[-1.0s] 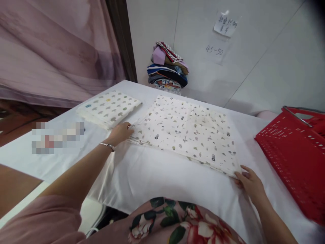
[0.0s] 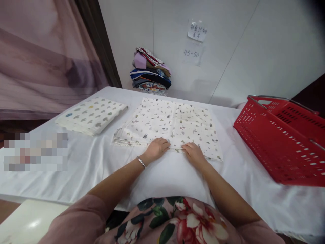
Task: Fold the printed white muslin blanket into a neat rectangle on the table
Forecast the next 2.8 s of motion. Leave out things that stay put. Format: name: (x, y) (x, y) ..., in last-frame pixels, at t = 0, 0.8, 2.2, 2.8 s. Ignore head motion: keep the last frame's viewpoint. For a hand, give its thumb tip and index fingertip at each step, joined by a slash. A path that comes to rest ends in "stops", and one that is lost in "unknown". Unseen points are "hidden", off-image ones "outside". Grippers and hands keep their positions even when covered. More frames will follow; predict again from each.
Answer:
right hand: (185, 150)/(181, 148) (186, 152)/(181, 151) (227, 160)/(224, 164) (219, 157)/(223, 162)

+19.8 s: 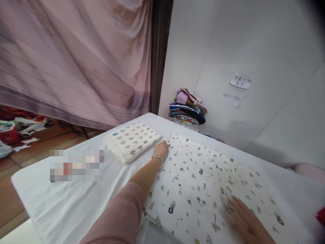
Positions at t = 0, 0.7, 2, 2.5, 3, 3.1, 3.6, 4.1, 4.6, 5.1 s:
white muslin blanket with small animal print: (211, 190) (211, 183) (212, 190) (212, 196) (206, 190) (206, 189) (201, 188) (201, 188) (202, 187) (201, 191)
left hand: (168, 145)/(165, 145) (167, 145)/(165, 146) (167, 148)/(164, 147) (156, 167)/(154, 161) (153, 170)/(154, 166) (154, 170)/(154, 166) (157, 170)/(156, 168) (154, 167)/(155, 167) (152, 169)/(153, 170) (152, 168)/(152, 170)
right hand: (227, 210)/(222, 193) (187, 153)/(190, 149) unknown

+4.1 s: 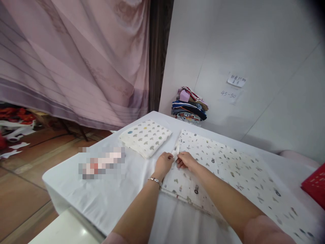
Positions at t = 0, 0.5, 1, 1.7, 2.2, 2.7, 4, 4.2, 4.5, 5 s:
white muslin blanket with small animal print: (217, 171) (218, 170) (219, 172) (217, 170) (212, 179) (209, 175) (209, 175) (209, 175) (209, 174) (208, 177)
left hand: (173, 159)/(173, 158) (171, 161)/(171, 161) (171, 159)/(172, 161) (174, 156)/(172, 157) (174, 160)/(173, 156) (178, 162)/(179, 160) (178, 162)/(179, 161) (175, 161)/(175, 155) (173, 161)/(173, 153) (171, 161)/(171, 156)
right hand: (176, 156)/(177, 159) (176, 159)/(176, 160) (176, 161)/(178, 163) (176, 157)/(175, 160) (182, 148)/(175, 144) unknown

